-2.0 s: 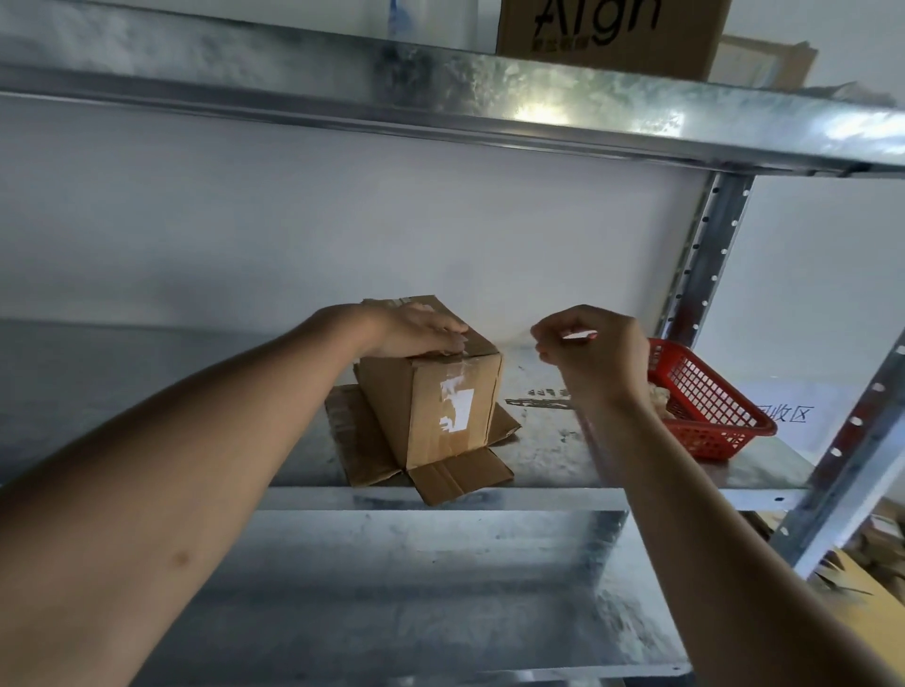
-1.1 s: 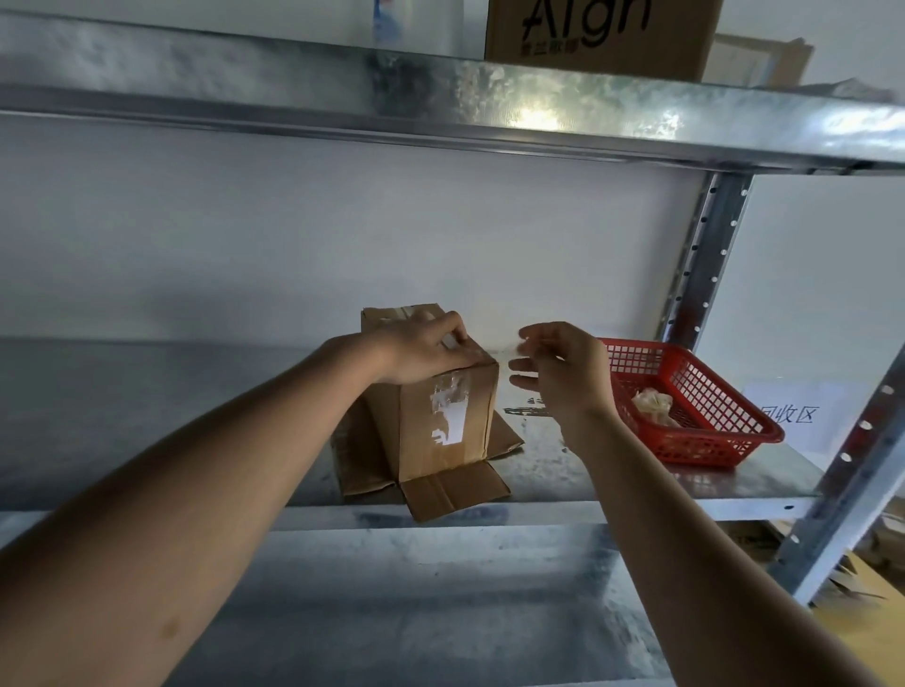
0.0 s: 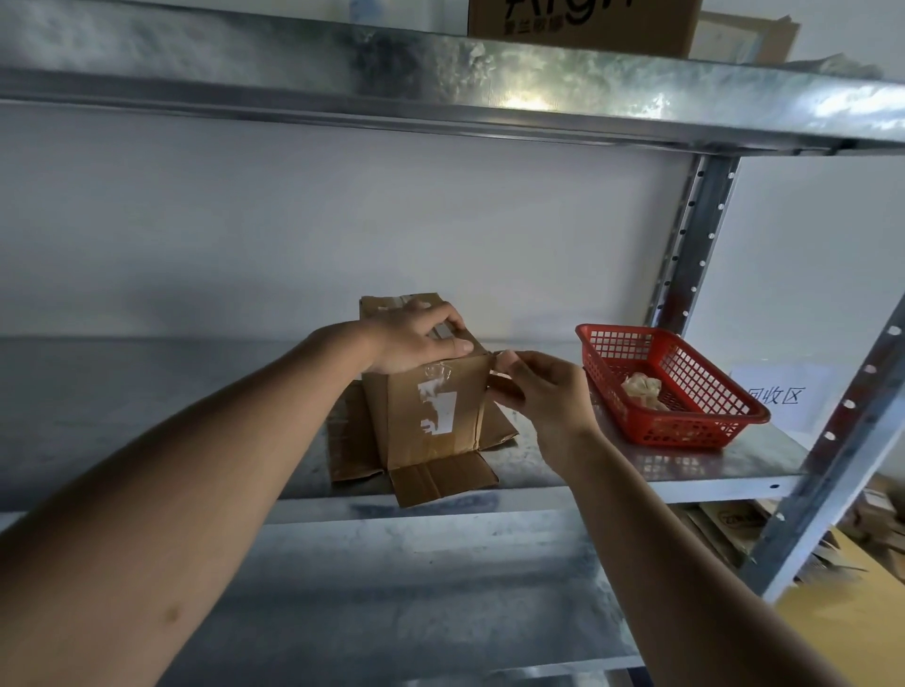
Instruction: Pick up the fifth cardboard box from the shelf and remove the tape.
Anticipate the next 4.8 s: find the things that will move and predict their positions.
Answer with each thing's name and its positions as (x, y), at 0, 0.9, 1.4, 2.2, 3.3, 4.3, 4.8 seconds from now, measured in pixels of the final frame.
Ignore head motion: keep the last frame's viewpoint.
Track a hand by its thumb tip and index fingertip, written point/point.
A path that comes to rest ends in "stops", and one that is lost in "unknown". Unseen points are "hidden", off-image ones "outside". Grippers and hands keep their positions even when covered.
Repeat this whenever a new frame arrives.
small brown cardboard box: (423, 395) (421, 395) (434, 393) (508, 399) (562, 401) (481, 416) (466, 410)
short strip of clear tape: (493, 363) (491, 353) (501, 360) (569, 360) (648, 382) hidden hidden
left hand: (471, 341)/(462, 334) (473, 347)/(466, 336) (487, 352)/(491, 330) (566, 354)/(550, 332) (612, 352)/(596, 332) (509, 332)/(510, 320) (513, 334)/(502, 324)
right hand: (507, 358)/(493, 362) (502, 356)/(504, 331) (514, 362)/(506, 361) (572, 358)/(589, 344) (651, 376)/(647, 363) (557, 370)/(552, 357) (546, 367)/(551, 359)

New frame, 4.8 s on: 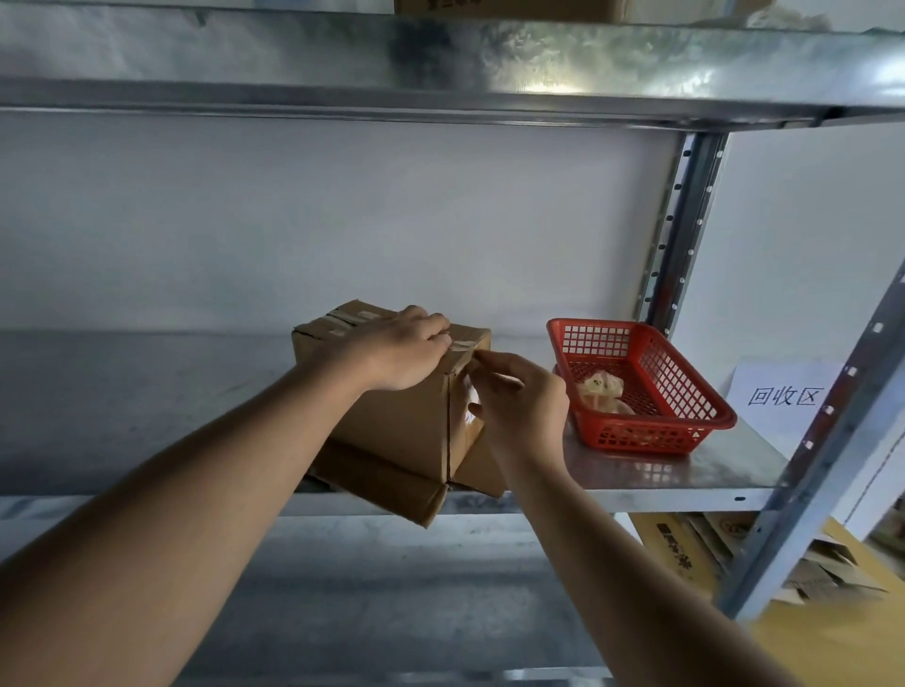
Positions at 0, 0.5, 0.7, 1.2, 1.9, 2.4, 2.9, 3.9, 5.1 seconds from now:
left hand: (448, 329)/(447, 318) (447, 329)/(448, 328) (447, 327)/(448, 325) (468, 333)/(450, 320) (465, 345)/(444, 318) (462, 346)/(447, 316) (461, 345)/(447, 316) (460, 348)/(447, 315) (452, 355)/(452, 323)
right hand: (476, 365)/(471, 357) (466, 359)/(466, 358) (463, 367)/(476, 358) (468, 366)/(470, 363) (460, 360)/(464, 363) (461, 377)/(466, 368) (461, 361)/(462, 365) (468, 372)/(470, 368) (480, 354)/(471, 343)

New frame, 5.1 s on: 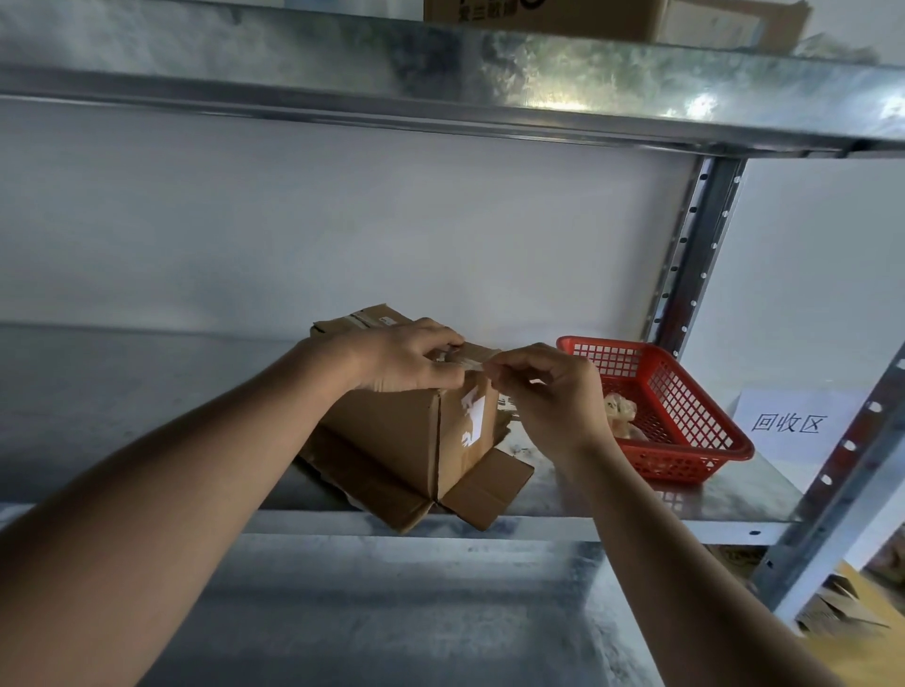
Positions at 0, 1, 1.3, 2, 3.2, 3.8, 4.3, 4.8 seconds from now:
small brown cardboard box: (412, 416) (416, 416) (429, 409) (415, 413) (412, 440) (407, 433) stops
long strip of clear tape: (478, 365) (462, 348) (448, 348) (442, 327) (406, 347) (428, 342) (411, 345) (403, 344)
left hand: (469, 373)/(465, 338) (467, 381)/(468, 333) (435, 372)/(433, 334) (408, 361)/(407, 328) (393, 396)/(417, 353) (409, 381)/(402, 330) (414, 376)/(410, 353) (408, 375)/(416, 341)
right hand: (496, 373)/(488, 361) (466, 347)/(465, 348) (459, 339)/(469, 356) (468, 314)/(471, 326) (422, 348)/(412, 330) (447, 324)/(448, 331) (434, 342)/(418, 326) (406, 339)/(404, 319)

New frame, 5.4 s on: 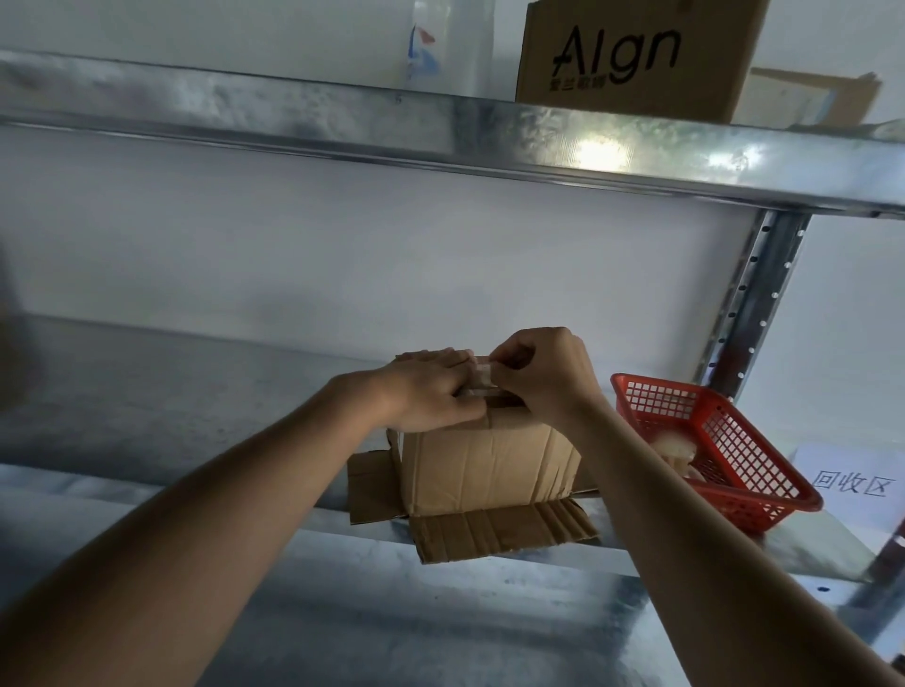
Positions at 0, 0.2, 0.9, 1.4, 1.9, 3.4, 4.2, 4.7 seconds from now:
long strip of clear tape: (484, 371) (483, 371) (508, 369) (491, 375) (516, 372) (523, 375) (544, 369) (578, 376)
left hand: (487, 398)/(482, 372) (484, 399)/(478, 363) (483, 401)/(478, 360) (485, 404)/(486, 363) (488, 402)/(488, 365) (545, 407)/(525, 376) (556, 414)/(535, 374) (549, 415)/(521, 376)
right hand: (492, 368)/(489, 364) (497, 365)/(487, 360) (523, 356)/(527, 360) (517, 372)/(497, 376) (532, 372)/(530, 356) (530, 372)/(536, 371) (555, 366)/(540, 354) (577, 372)/(584, 352)

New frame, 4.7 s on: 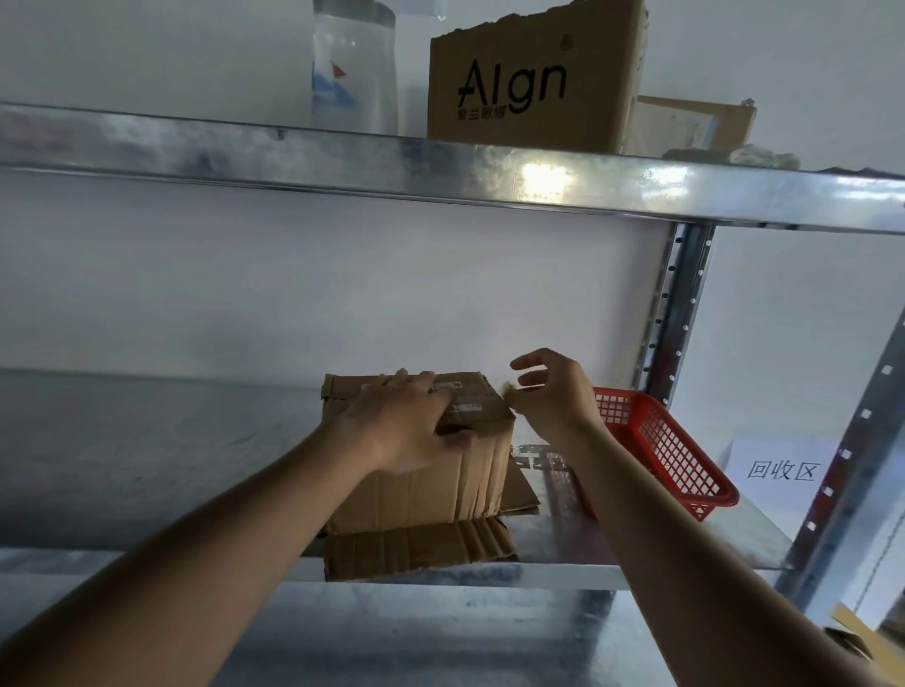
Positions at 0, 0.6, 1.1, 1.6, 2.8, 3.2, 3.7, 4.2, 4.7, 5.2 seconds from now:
small brown cardboard box: (417, 469) (392, 457) (386, 458) (387, 456) (423, 453) (468, 452) (468, 452) (472, 454) (443, 452) (449, 445)
long strip of clear tape: (508, 392) (481, 413) (478, 421) (487, 416) (520, 429) (590, 440) (601, 444) hidden hidden hidden
left hand: (476, 435)/(453, 396) (488, 432)/(473, 381) (483, 435)/(473, 381) (477, 457)/(471, 379) (514, 462)/(505, 376) (557, 451)/(542, 379) (562, 449)/(540, 375) (550, 453)/(551, 405) (429, 450)/(406, 379) (389, 454)/(377, 409)
right hand: (506, 389)/(513, 369) (485, 407)/(487, 403) (480, 413)/(489, 413) (483, 414)/(499, 397) (525, 417)/(526, 405) (607, 425)/(597, 436) (629, 427)/(605, 401) (548, 383)/(539, 385) (495, 401)/(516, 381) (472, 420)/(470, 377)

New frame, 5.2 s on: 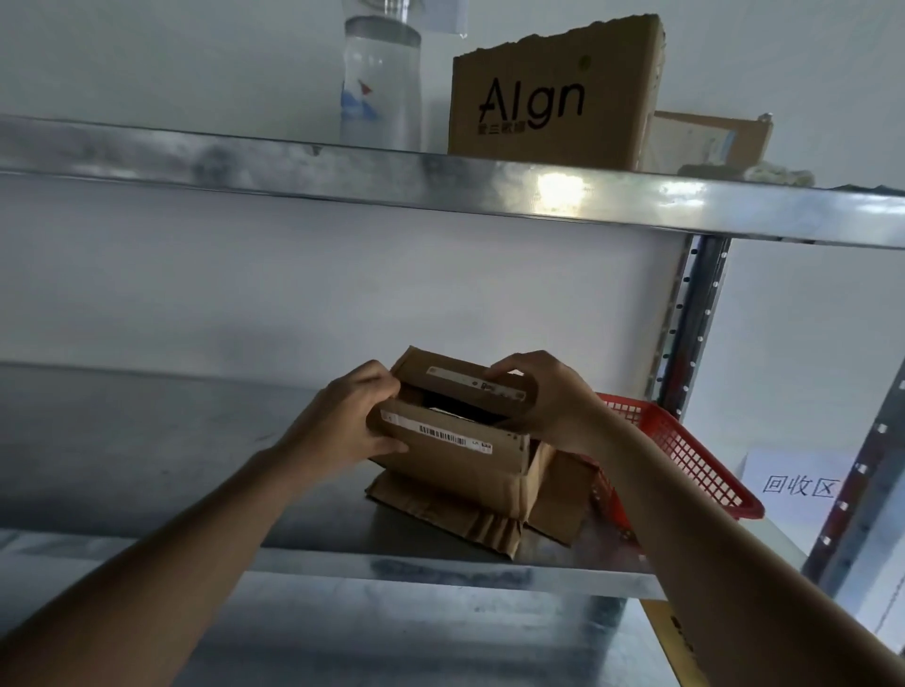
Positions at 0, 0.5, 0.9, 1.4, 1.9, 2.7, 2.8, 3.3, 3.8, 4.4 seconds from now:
small brown cardboard box: (464, 448) (448, 430) (434, 424) (414, 409) (414, 409) (395, 419) (404, 419) (390, 436) (406, 456) (400, 473)
left hand: (405, 455)/(396, 411) (390, 462)/(419, 399) (386, 456)/(365, 424) (375, 435)/(337, 418) (370, 437)/(320, 417) (307, 352)/(286, 348) (320, 374)/(314, 371) (303, 377)/(273, 341) (349, 440)/(339, 416) (384, 491)/(381, 451)
right hand: (487, 424)/(485, 382) (471, 352)/(491, 335) (502, 357)/(503, 322) (441, 382)/(441, 350) (445, 374)/(457, 364) (487, 395)/(524, 340) (490, 391)/(531, 338) (441, 431)/(478, 378) (451, 429)/(483, 420) (415, 484)/(433, 453)

